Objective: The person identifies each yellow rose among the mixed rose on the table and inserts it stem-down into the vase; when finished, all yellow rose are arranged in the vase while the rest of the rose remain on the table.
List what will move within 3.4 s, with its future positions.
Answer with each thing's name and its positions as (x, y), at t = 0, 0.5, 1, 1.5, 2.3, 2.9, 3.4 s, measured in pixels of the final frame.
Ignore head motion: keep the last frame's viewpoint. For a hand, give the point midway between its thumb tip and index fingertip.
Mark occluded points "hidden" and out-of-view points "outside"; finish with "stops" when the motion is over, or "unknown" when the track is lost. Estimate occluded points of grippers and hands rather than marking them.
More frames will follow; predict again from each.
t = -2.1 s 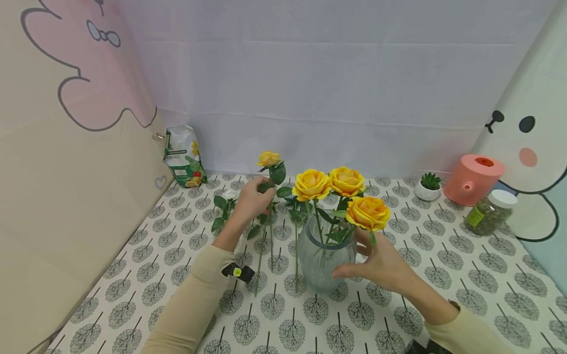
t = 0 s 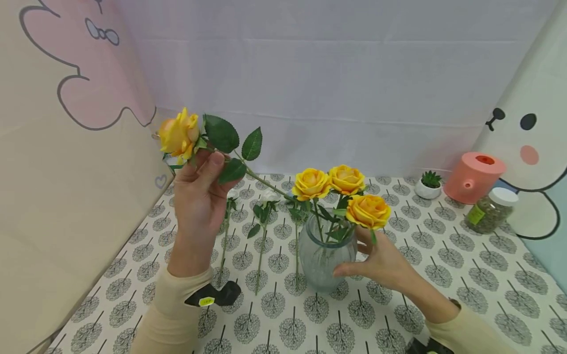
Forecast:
yellow rose with leafy stem: (227, 157) (244, 165) (275, 174) (292, 181) (307, 193) (308, 198) (312, 191)
left hand: (216, 153) (233, 163) (266, 171) (287, 181) (302, 202) (307, 206) (311, 207)

